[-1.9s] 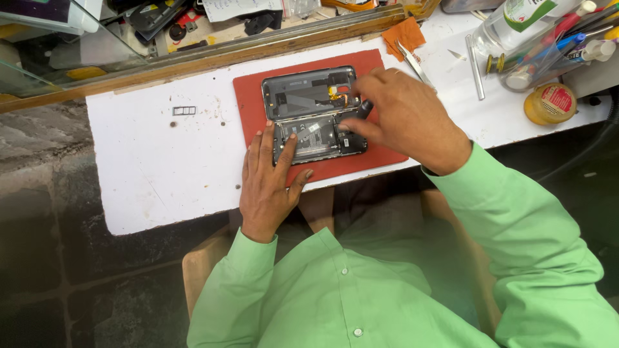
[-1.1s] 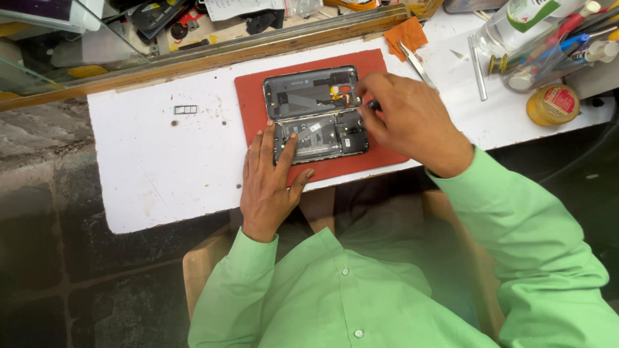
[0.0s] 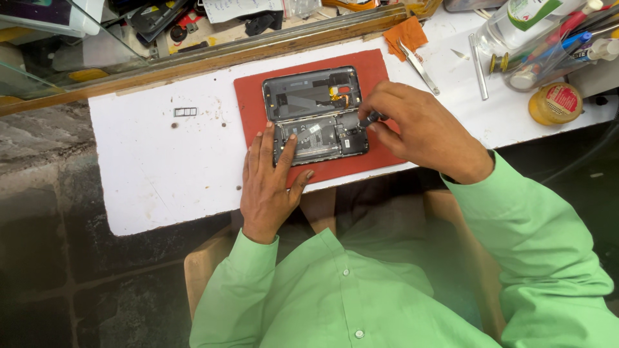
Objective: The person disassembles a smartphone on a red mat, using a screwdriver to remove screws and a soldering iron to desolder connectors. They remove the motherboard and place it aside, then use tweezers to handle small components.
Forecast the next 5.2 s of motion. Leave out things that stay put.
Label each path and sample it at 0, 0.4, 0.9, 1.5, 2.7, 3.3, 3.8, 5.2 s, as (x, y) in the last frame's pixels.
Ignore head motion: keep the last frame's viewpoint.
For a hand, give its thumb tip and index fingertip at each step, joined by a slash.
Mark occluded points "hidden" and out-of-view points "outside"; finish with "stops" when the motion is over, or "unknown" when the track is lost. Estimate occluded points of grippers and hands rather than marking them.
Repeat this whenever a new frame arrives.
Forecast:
grey precision screwdriver: (370, 119) (399, 113) (395, 121) (390, 126) (358, 117) (350, 120) (350, 117) (356, 115)
right hand: (372, 130)/(365, 113) (400, 120)/(402, 108) (397, 127)/(400, 114) (394, 133)/(395, 121) (359, 127)/(350, 109) (352, 128)/(346, 123) (337, 133)/(342, 89) (353, 126)/(345, 110)

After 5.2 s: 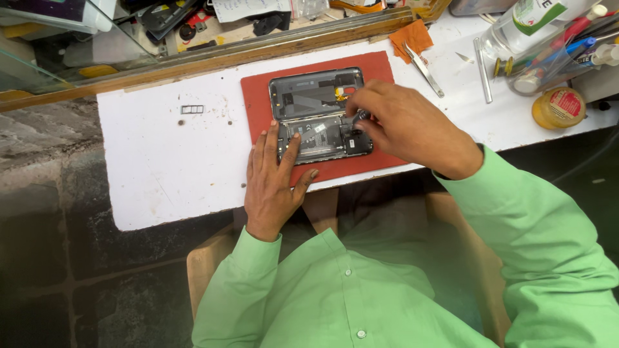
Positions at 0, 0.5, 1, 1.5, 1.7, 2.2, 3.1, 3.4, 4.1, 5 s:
grey precision screwdriver: (361, 116) (387, 121) (381, 129) (383, 127) (382, 129) (392, 123) (380, 120) (365, 121) (349, 114) (361, 119)
right hand: (358, 126)/(350, 110) (389, 130)/(388, 120) (386, 136)/(386, 124) (387, 132)/(385, 122) (387, 131)/(384, 122) (397, 125)/(393, 116) (386, 126)/(381, 114) (371, 128)/(360, 114) (347, 122)/(344, 105) (366, 129)/(354, 116)

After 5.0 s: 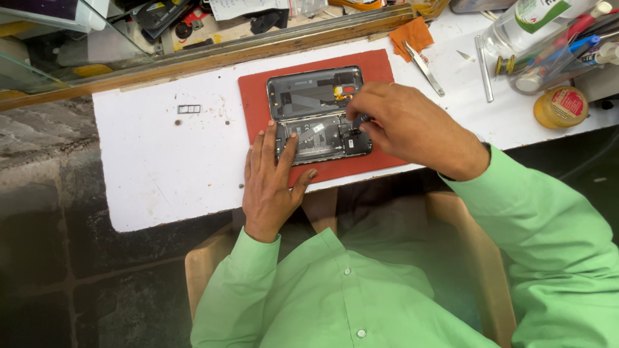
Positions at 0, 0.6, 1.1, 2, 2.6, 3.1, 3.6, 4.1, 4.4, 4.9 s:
grey precision screwdriver: (360, 119) (403, 113) (402, 123) (407, 114) (402, 111) (400, 109) (393, 110) (374, 107) (372, 109) (377, 103)
left hand: (316, 171)/(294, 135) (316, 166)/(296, 136) (353, 133)/(348, 126) (307, 139)/(307, 129) (274, 146)/(273, 136) (276, 147)/(276, 137) stops
right hand: (365, 128)/(353, 116) (399, 122)/(407, 107) (400, 132)/(412, 117) (404, 119)/(413, 103) (400, 116)/(403, 96) (398, 115)/(399, 93) (395, 116)/(389, 94) (373, 115)/(359, 93) (370, 121)/(357, 106) (370, 102)/(382, 86)

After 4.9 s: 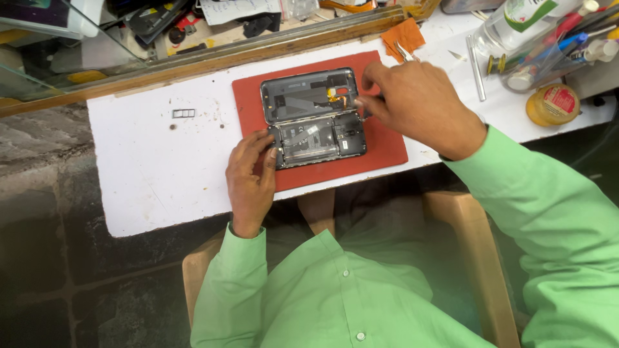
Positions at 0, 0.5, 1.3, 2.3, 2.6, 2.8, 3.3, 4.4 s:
grey precision screwdriver: (370, 104) (378, 117) (392, 123) (402, 118) (399, 111) (389, 103) (379, 97) (363, 94)
left hand: (273, 151)/(270, 138) (274, 151)/(270, 138) (273, 149)/(270, 139) (319, 147)/(316, 142) (327, 148)/(322, 144) (278, 148)/(273, 145) (263, 150)/(259, 149) (270, 152)/(264, 147)
right hand: (364, 103)/(375, 87) (383, 124)/(374, 116) (394, 130)/(400, 121) (407, 116)/(414, 108) (398, 115)/(411, 96) (388, 107)/(394, 88) (377, 101)/(375, 82) (357, 101)/(353, 90)

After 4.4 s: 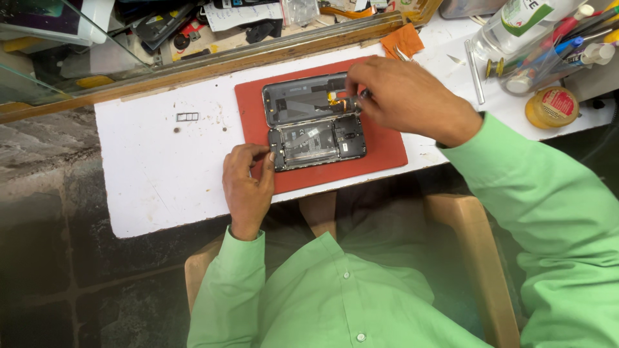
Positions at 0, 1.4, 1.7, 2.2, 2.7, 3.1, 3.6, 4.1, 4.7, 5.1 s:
grey precision screwdriver: (363, 98) (378, 95) (384, 106) (391, 117) (394, 115) (389, 116) (390, 116) (390, 114) (359, 101) (351, 101)
right hand: (357, 104)/(353, 93) (364, 104)/(368, 89) (395, 116)/(386, 102) (390, 126)/(397, 115) (397, 119)/(403, 108) (390, 121)/(396, 111) (391, 121)/(394, 111) (388, 123)/(393, 100) (356, 111)/(349, 86) (349, 111)/(342, 92)

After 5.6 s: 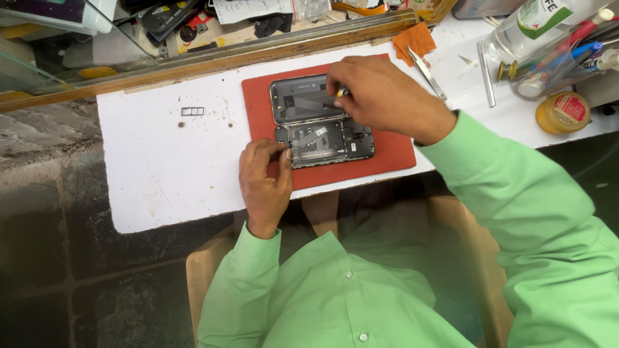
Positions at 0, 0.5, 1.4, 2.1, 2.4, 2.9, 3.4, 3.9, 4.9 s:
grey precision screwdriver: (343, 95) (343, 91) (345, 98) (347, 101) (349, 99) (354, 103) (387, 111) (384, 128) (429, 130)
left hand: (287, 152)/(283, 147) (289, 152)/(283, 147) (289, 152)/(284, 148) (289, 152)/(283, 147) (289, 152)/(283, 147) (289, 152)/(283, 147) (288, 151)/(283, 146) (338, 135)/(336, 130) (306, 162)/(285, 128)
right hand: (333, 105)/(334, 90) (334, 99)/(338, 87) (352, 111)/(332, 96) (337, 110)/(343, 84) (335, 107)/(352, 77) (352, 111)/(344, 97) (384, 121)/(386, 104) (385, 139)/(395, 121) (423, 134)/(451, 110)

